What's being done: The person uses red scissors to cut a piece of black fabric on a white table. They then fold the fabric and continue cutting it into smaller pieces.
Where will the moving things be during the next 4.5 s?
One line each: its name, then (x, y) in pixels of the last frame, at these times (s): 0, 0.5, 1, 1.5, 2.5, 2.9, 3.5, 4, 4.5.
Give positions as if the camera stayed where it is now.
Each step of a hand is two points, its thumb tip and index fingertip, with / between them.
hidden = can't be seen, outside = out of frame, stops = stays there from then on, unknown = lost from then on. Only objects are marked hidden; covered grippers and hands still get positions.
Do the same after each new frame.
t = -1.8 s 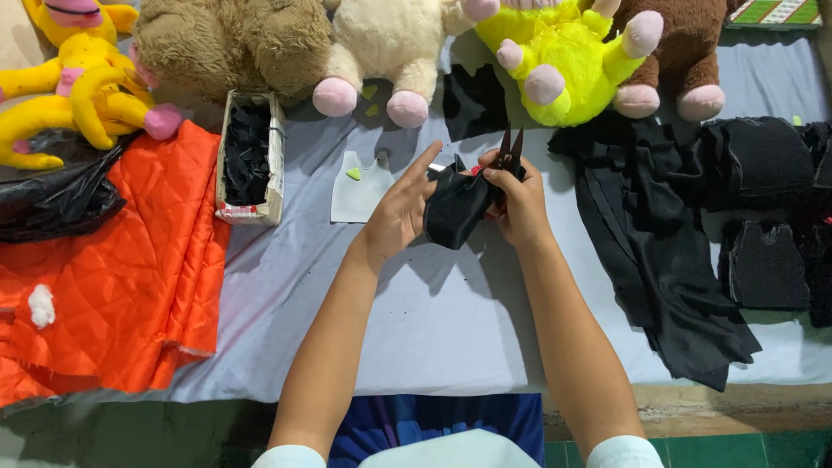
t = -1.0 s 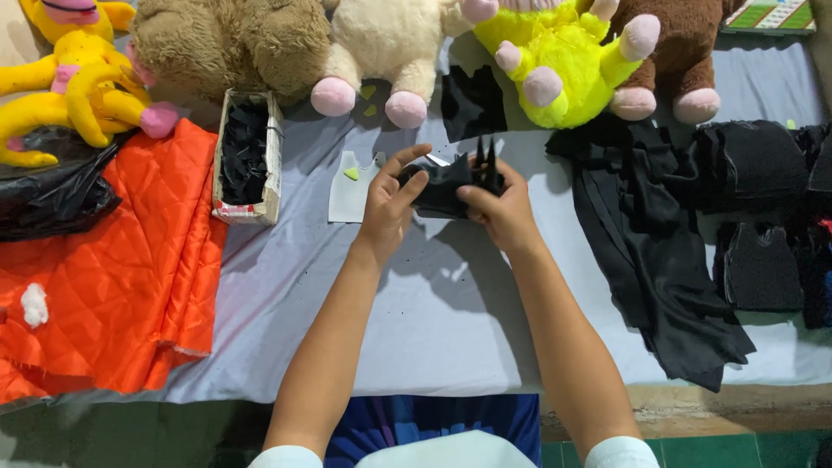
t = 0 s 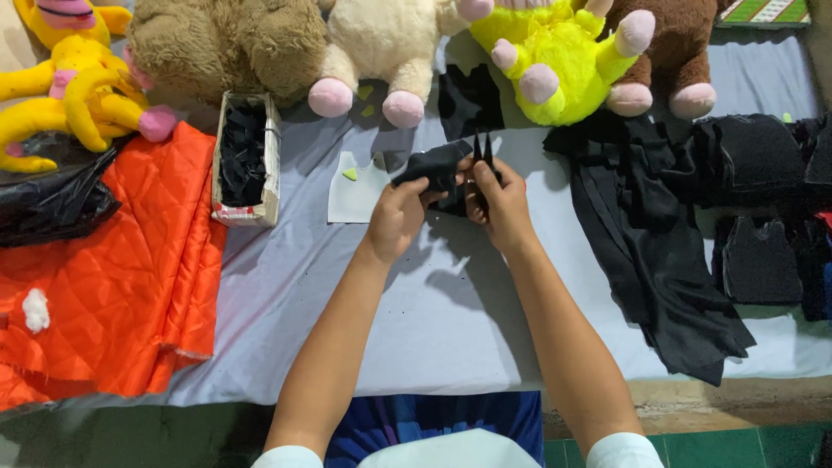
small black fabric piece: (433, 169) (419, 181) (399, 158) (381, 154) (390, 159) (390, 160) (393, 168) (405, 159) (410, 156)
black thread snips: (484, 165) (471, 173) (463, 168) (433, 191) (434, 190) (434, 191) (440, 163) (448, 139) (461, 143)
left hand: (426, 175)/(435, 156) (429, 174)/(432, 167) (392, 152)/(397, 146) (409, 159)/(389, 150) (421, 169)/(397, 156) (422, 169)/(395, 156) (408, 162)/(398, 162) (411, 146)/(416, 150) (411, 149)/(418, 152)
right hand: (484, 160)/(467, 165) (445, 184)/(454, 181) (463, 167)/(443, 166) (449, 180)/(426, 217) (443, 183)/(434, 208) (441, 184)/(434, 207) (451, 148)/(435, 177) (426, 154)/(432, 151) (443, 161)/(443, 161)

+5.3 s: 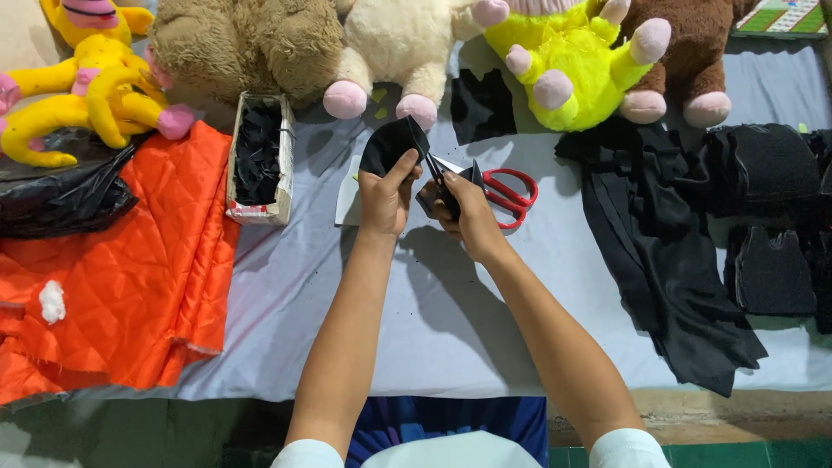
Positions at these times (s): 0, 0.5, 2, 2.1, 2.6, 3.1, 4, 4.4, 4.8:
small black fabric piece: (393, 146) (403, 151) (403, 149) (403, 148) (409, 150) (409, 148) stops
left hand: (416, 149)/(407, 149) (432, 158)/(417, 150) (434, 155)/(416, 144) (434, 155)/(416, 143) (444, 156)/(425, 141) (444, 161)/(424, 139) (442, 157)/(422, 134) (437, 155)/(418, 140) (431, 159)/(414, 142)
right hand: (444, 154)/(443, 203) (450, 168)/(433, 177) (449, 168)/(438, 185) stops

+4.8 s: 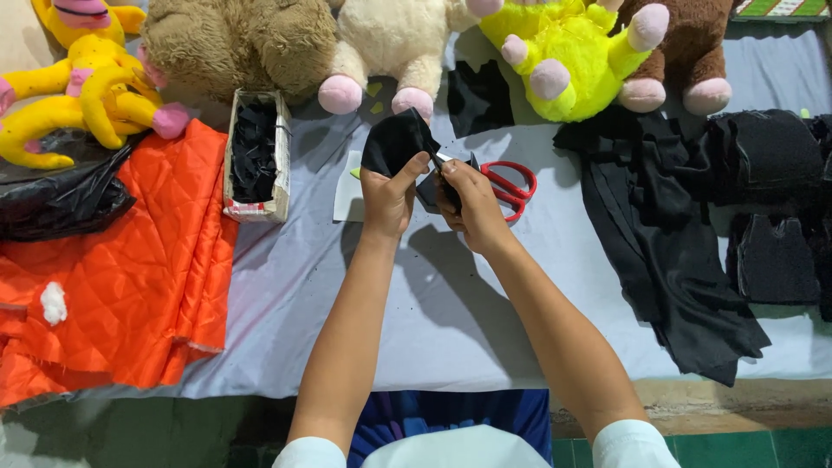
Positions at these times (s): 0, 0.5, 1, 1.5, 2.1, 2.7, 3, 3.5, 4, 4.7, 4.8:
small black fabric piece: (397, 140) (395, 139) (399, 141) (399, 140) (403, 142) (404, 141) (404, 142) (407, 143) (400, 139) (423, 154) (425, 157)
black thread snips: (442, 181) (442, 181) (442, 180) (443, 179) (445, 178) (445, 178) (445, 178) (447, 178) (479, 152) (482, 147) (488, 145)
left hand: (425, 154)/(408, 137) (431, 149)/(409, 132) (437, 151)/(416, 129) (435, 152)/(415, 125) (438, 159)/(418, 123) (438, 160)/(419, 123) (442, 163)/(421, 123) (441, 166)/(425, 126) (436, 156)/(418, 136) (412, 153)/(421, 145) (409, 157)/(418, 147)
right hand: (446, 161)/(437, 180) (446, 162)/(437, 181) (447, 163)/(436, 182) (448, 158)/(438, 181) (450, 160)/(437, 180) (451, 160)/(439, 179) (450, 162)/(439, 181) (451, 159)/(440, 181) (477, 144)/(469, 166) (458, 167)/(460, 162) (466, 165)/(464, 158)

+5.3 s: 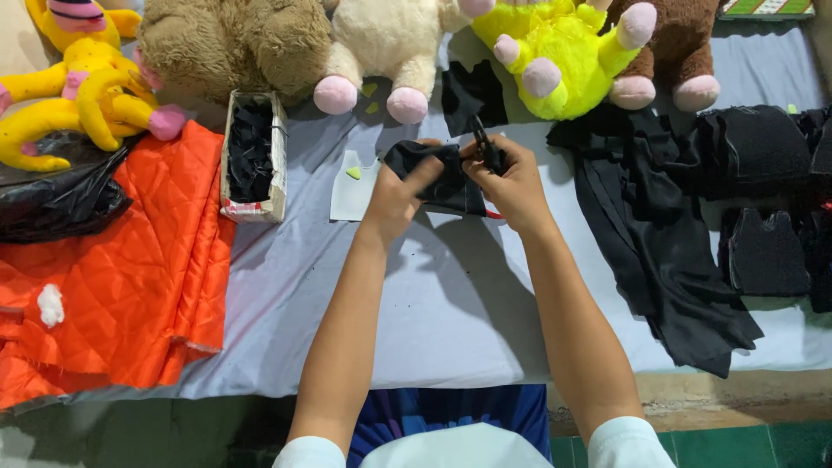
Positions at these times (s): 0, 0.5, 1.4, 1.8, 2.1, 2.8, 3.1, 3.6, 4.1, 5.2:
small black fabric piece: (426, 165) (426, 171) (453, 189) (450, 189) (448, 183) (449, 184) (441, 179) (402, 165) (415, 167) (417, 165)
black thread snips: (486, 147) (479, 150) (488, 145) (483, 145) (481, 151) (483, 145) (481, 144) (456, 185) stops
left hand: (436, 162)/(436, 144) (436, 161)/(433, 158) (447, 190)/(450, 185) (454, 184)/(452, 164) (448, 185)/(440, 180) (436, 169)/(451, 159) (447, 176)/(446, 156) (418, 159)/(408, 132) (433, 174)/(423, 135) (437, 171)/(425, 132)
right hand: (470, 164)/(465, 151) (468, 169)/(459, 155) (474, 171)/(471, 162) (472, 172)/(468, 163) (471, 174)/(467, 166) (469, 168)/(465, 164) (466, 162)/(467, 166) (461, 160)/(465, 199) (451, 157)/(450, 196) (451, 156)/(449, 190)

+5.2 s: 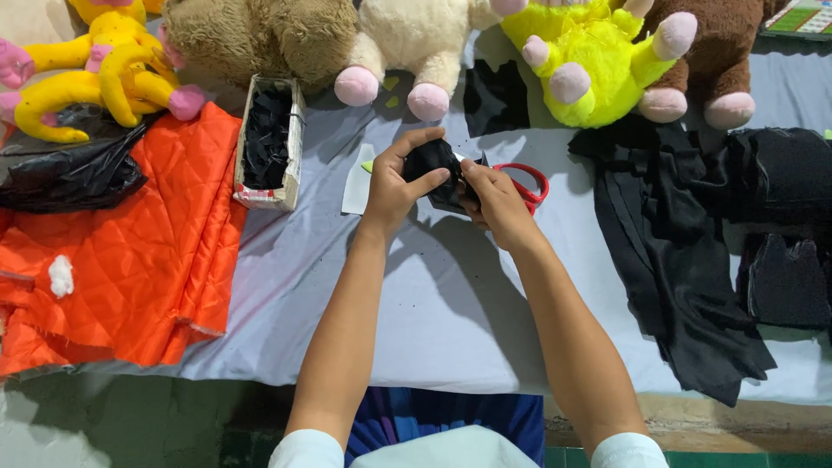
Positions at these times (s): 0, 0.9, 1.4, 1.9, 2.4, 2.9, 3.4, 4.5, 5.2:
small black fabric piece: (430, 165) (432, 167) (437, 169) (438, 171) (441, 174) (447, 190) (445, 184) (427, 168) (427, 166)
black thread snips: (464, 185) (465, 184) (465, 183) (465, 181) (496, 156) (490, 153) (496, 152) (463, 186) (461, 185)
left hand: (450, 173)/(440, 132) (454, 178)/(446, 133) (459, 183)/(453, 136) (459, 186)/(451, 131) (460, 189)/(452, 132) (460, 177)/(454, 145) (437, 159)/(431, 137) (447, 171)/(437, 129) (446, 170)/(435, 123)
right hand: (465, 158)/(461, 192) (465, 160)/(458, 192) (465, 159)/(457, 186) (465, 159)/(458, 188) (480, 145)/(476, 169) (458, 171)/(465, 170) (461, 173)/(469, 165) (466, 159)/(455, 190) (464, 161)/(457, 191)

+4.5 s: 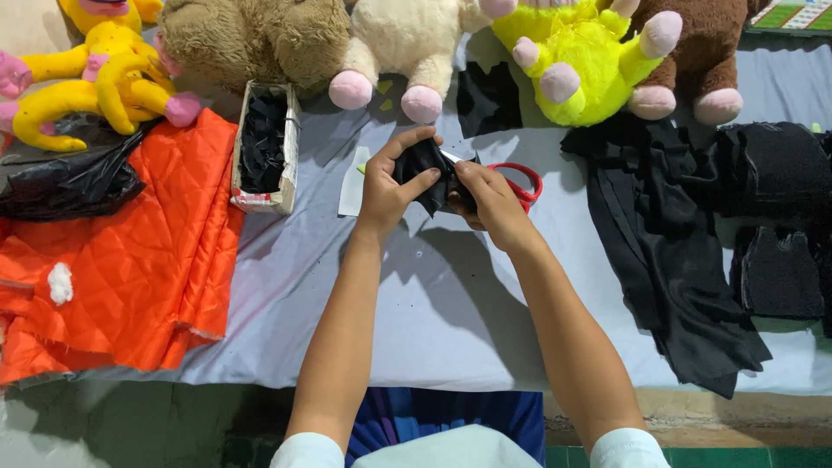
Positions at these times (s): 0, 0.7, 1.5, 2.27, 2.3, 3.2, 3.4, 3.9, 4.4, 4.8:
left hand: (441, 172)/(431, 130) (440, 170)/(428, 124) (445, 172)/(431, 123) (449, 185)/(439, 128) (449, 185)/(440, 128) (454, 189)/(441, 127) stops

